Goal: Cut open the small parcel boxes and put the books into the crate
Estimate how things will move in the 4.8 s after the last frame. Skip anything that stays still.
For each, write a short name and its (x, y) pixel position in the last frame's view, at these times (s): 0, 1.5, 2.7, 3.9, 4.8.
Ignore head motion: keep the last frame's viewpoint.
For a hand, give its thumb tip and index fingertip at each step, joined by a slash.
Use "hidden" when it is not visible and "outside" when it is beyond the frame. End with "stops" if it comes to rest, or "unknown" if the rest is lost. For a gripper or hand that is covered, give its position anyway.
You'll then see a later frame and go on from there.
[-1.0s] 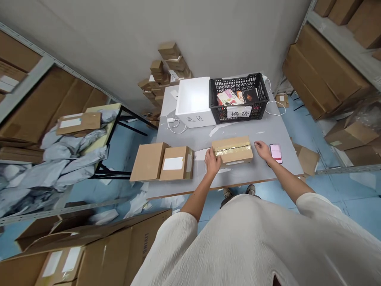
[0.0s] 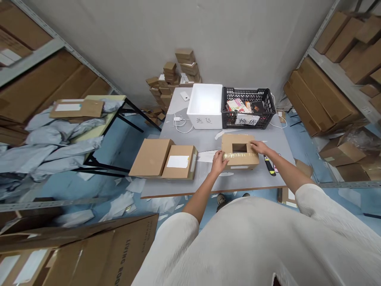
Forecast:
white foam wrapping sheet: hidden (238, 158) (243, 155) (238, 158) (271, 152)
left hand: (227, 160)/(225, 153) (224, 168)/(223, 152) (229, 170)/(226, 142) (228, 170)/(226, 143) (225, 168)/(223, 145)
right hand: (251, 144)/(249, 143) (266, 150)/(269, 143) (234, 162)/(228, 160) (243, 153)/(240, 153) (276, 152)/(276, 152)

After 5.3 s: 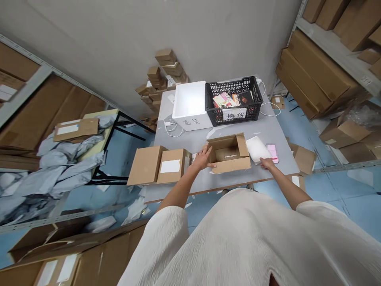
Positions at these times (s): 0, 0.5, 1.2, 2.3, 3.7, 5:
small taped cardboard parcel box: (229, 154) (228, 151) (227, 145) (202, 135) stops
white foam wrapping sheet: (258, 149) (256, 150) (256, 150) (256, 150) (255, 149) (245, 153)
left hand: (216, 166)/(212, 147) (207, 157)/(199, 147) (216, 158)/(212, 147) (192, 146)/(181, 137) (243, 159)/(243, 152) (239, 162)/(237, 159)
right hand: (259, 157)/(260, 160) (252, 156)/(248, 145) (242, 154)/(242, 147) (217, 142)/(219, 136) (262, 151)/(262, 148) (253, 154)/(252, 151)

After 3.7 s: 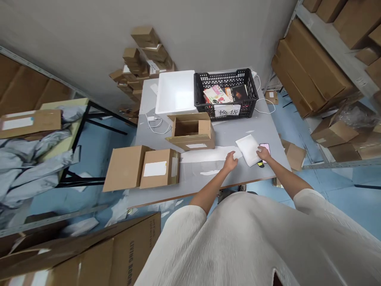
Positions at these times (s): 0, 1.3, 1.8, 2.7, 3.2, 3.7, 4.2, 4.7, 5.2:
white foam wrapping sheet: (249, 149) (239, 153) (224, 164) (229, 162) (232, 162) (228, 162) (227, 161) (220, 162) (216, 164)
left hand: (237, 160)/(236, 152) (231, 162)/(229, 158) (216, 172)/(215, 167) (221, 172)/(223, 168) (231, 173)/(232, 167) (229, 178)/(230, 167) (225, 165)/(228, 163) (216, 176)/(220, 170) (218, 177)/(219, 169)
right hand: (256, 151)/(255, 148) (246, 155)/(245, 151) (232, 167)/(231, 164) (246, 161)/(247, 162) (247, 163)/(244, 161) (234, 167)/(233, 166) (229, 164)/(230, 164) (225, 169)/(225, 168) (236, 166)/(236, 163)

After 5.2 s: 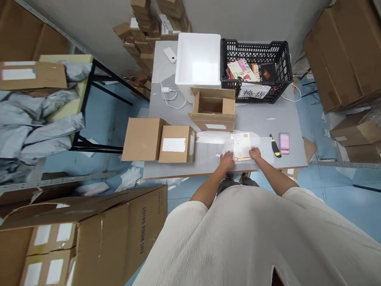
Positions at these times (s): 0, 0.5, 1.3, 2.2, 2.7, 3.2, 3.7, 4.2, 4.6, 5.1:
white foam wrapping sheet: (232, 147) (230, 147) (241, 146) (246, 142) (242, 140) (240, 136) (221, 100) (216, 102) stops
book with blue, yellow and white cover: (242, 146) (241, 146) (262, 145) (262, 147) (259, 148) stops
left hand: (232, 160)/(233, 153) (233, 160)/(232, 154) (244, 153)/(244, 148) (250, 148)/(251, 148) (238, 146)/(240, 145) (240, 139)/(242, 134) (217, 110)/(220, 106) (209, 102)/(209, 103) (211, 109)/(213, 112) (225, 115)/(229, 114)
right hand: (250, 152)/(250, 149) (249, 151)/(248, 149) (271, 150)/(269, 151) (270, 152)/(270, 154) (257, 148)/(256, 143) (244, 140)/(240, 138) (224, 107)/(223, 101) (216, 117)/(212, 109) (216, 114)/(212, 114) (244, 116)/(239, 115)

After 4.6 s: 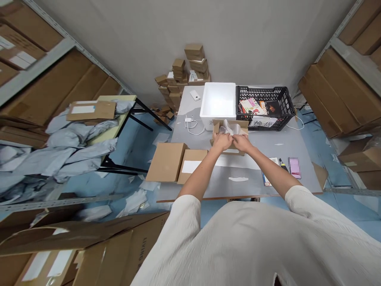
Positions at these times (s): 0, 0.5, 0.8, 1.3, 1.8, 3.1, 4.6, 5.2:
book with blue, yellow and white cover: (271, 172) (271, 172) (271, 170) (268, 170) (268, 171) (258, 162) (261, 164) (250, 168)
left hand: (229, 136)/(230, 138) (242, 141)/(245, 140) (258, 158)/(262, 157) (264, 173)/(263, 169) (263, 172)/(260, 169) (255, 172)/(255, 168) unknown
right hand: (233, 140)/(229, 140) (257, 141)/(252, 140) (275, 161)/(270, 159) (277, 174)/(275, 170) (277, 172)/(274, 170) (273, 170)/(269, 167) (262, 171)/(262, 170) (262, 177)/(259, 172)

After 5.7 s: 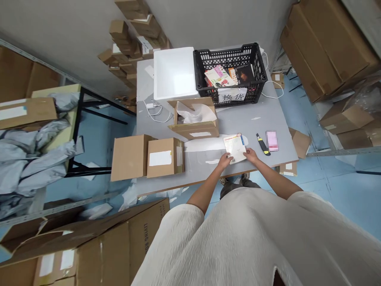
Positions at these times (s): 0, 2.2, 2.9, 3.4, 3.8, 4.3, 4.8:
small taped cardboard parcel box: (195, 119) (195, 119) (195, 119) (195, 119) (195, 119) (194, 122) (202, 126)
white foam wrapping sheet: (196, 112) (196, 112) (196, 112) (196, 112) (196, 112) (196, 112) (203, 116)
book with blue, yellow and white cover: (235, 148) (243, 140) (232, 110) (190, 98) (176, 89) stops
left hand: (233, 157)/(231, 154) (240, 152)/(235, 148) (227, 129)/(223, 122) (180, 113)/(178, 109) (165, 110)/(163, 104) (170, 118)/(175, 120) (188, 128)/(183, 126)

